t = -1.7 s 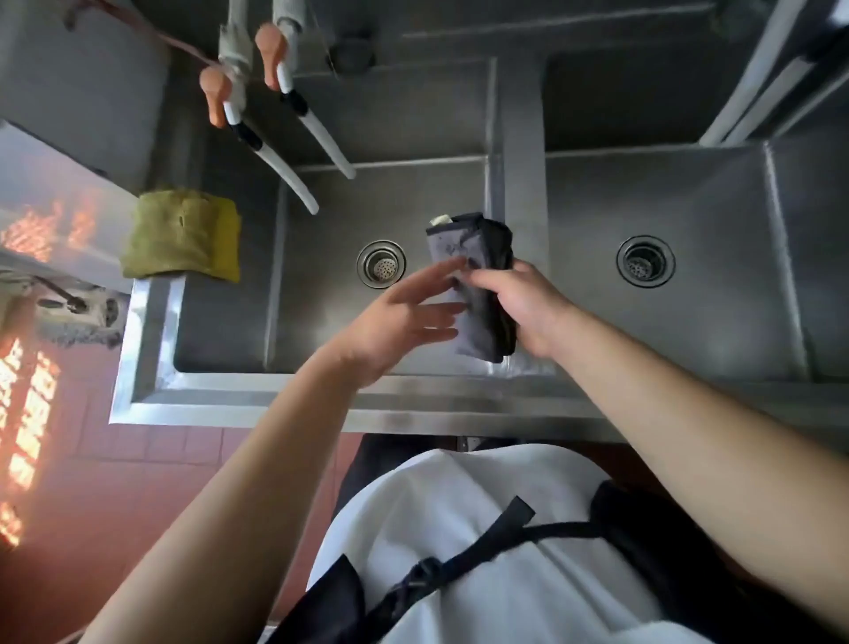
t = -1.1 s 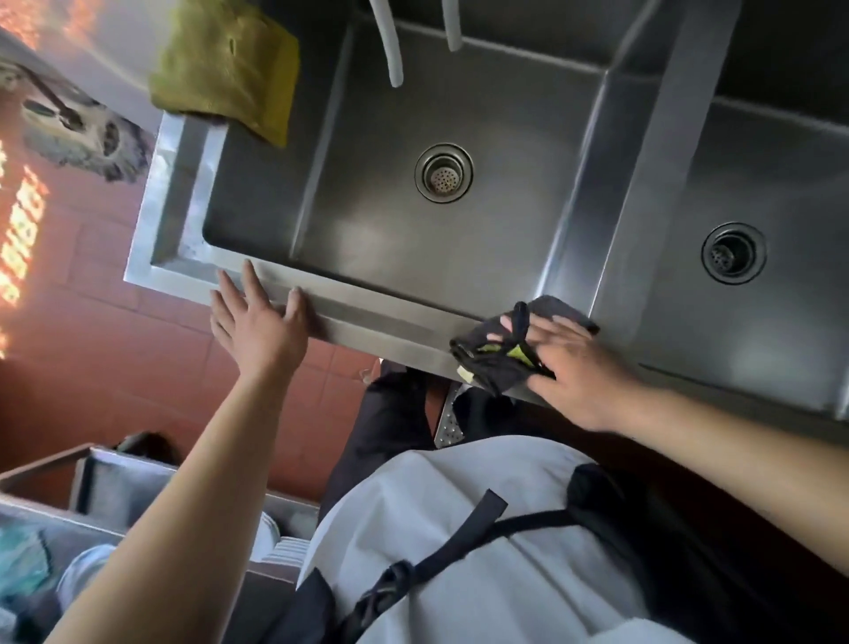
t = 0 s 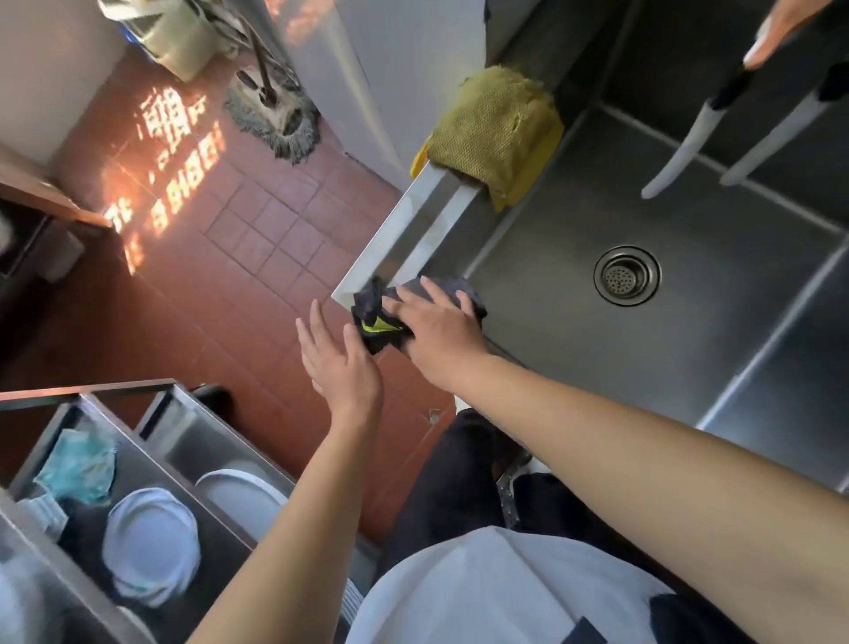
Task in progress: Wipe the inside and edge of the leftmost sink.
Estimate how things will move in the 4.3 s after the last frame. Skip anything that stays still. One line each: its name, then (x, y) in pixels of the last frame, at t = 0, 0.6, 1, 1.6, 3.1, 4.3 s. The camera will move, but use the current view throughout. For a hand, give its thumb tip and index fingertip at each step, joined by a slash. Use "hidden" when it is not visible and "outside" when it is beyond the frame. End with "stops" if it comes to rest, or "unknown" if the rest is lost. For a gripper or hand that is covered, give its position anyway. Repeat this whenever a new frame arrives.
dark gray cloth: (409, 308) (554, 292) (458, 311) (552, 367) (537, 371) (628, 416)
left hand: (348, 324)/(317, 299) (422, 297)/(394, 263) (423, 301)/(395, 264) (447, 303)/(413, 267) (512, 348)/(489, 317) (520, 351)/(488, 307)
right hand: (399, 332)/(382, 301) (556, 313)/(553, 310) (455, 312)/(455, 308) (555, 388)/(547, 382) (524, 360)/(525, 374) (622, 418)/(624, 433)

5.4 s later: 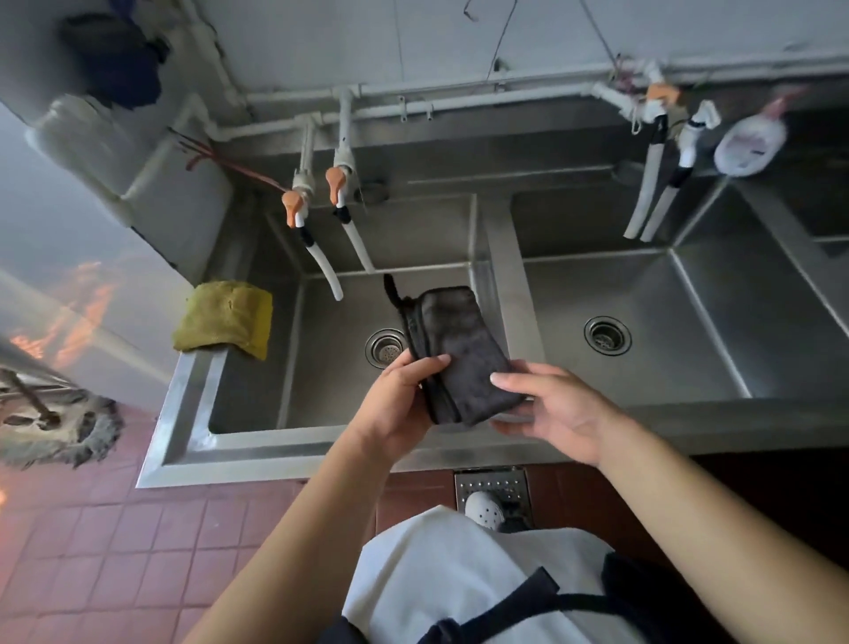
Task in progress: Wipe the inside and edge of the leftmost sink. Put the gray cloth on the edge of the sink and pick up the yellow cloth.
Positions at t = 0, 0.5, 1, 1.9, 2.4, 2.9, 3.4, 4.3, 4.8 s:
dark gray cloth: (456, 355) (397, 402) (370, 453) outside outside outside outside outside outside
left hand: (453, 362)/(458, 341) (364, 405)/(334, 326) (343, 450)/(349, 431) (830, 434)/(806, 381) outside outside outside outside outside
right hand: (489, 384)/(480, 376) (422, 385)/(403, 368) (438, 440)/(433, 407) outside outside outside outside outside outside

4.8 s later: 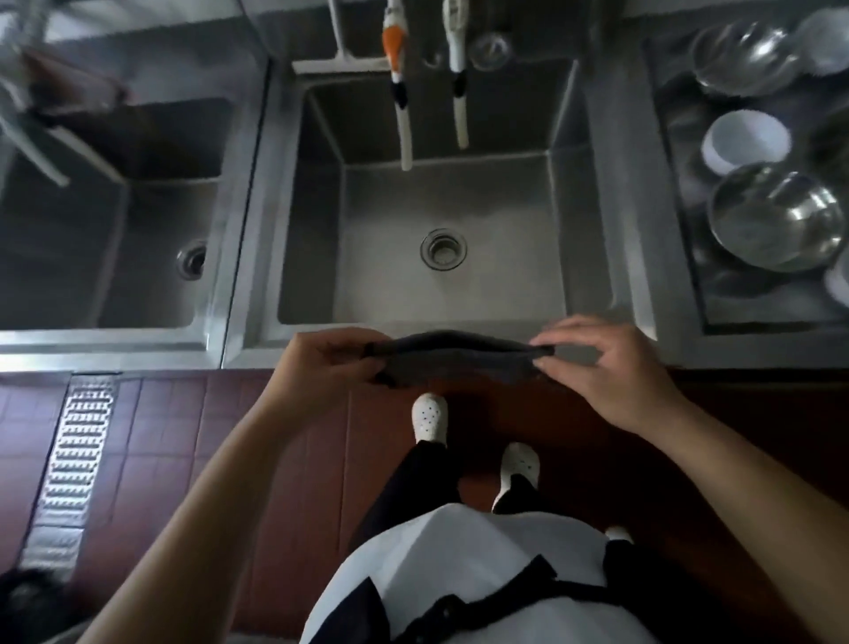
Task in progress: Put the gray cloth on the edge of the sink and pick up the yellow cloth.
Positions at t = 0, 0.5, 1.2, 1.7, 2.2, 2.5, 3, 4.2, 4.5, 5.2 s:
dark gray cloth: (458, 359) (403, 346) (403, 336) (389, 349) stops
left hand: (379, 368)/(390, 340) (344, 300)/(337, 273) (385, 354)/(384, 317) (185, 364)/(148, 343) outside outside outside outside outside outside
right hand: (535, 365)/(527, 342) (439, 295)/(454, 273) (412, 358)/(424, 316) (215, 301)/(214, 260) outside outside outside outside outside outside

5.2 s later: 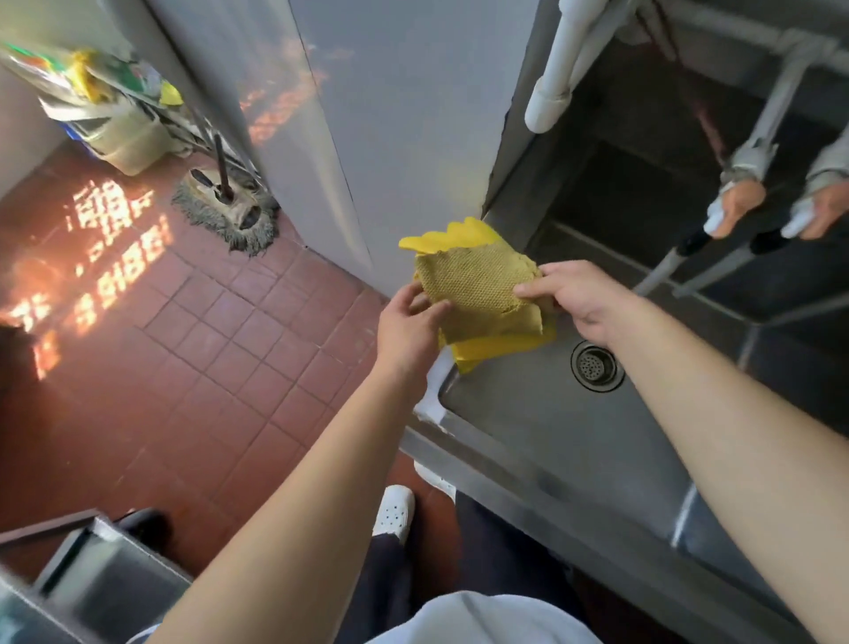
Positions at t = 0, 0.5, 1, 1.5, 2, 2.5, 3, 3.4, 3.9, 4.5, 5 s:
yellow cloth bundled with yellow gloves: (480, 292) (556, 445) outside outside outside hidden hidden hidden hidden hidden hidden
left hand: (450, 306)/(444, 284) (508, 441)/(521, 390) outside unknown
right hand: (510, 298)/(510, 292) (598, 459)/(615, 451) outside unknown

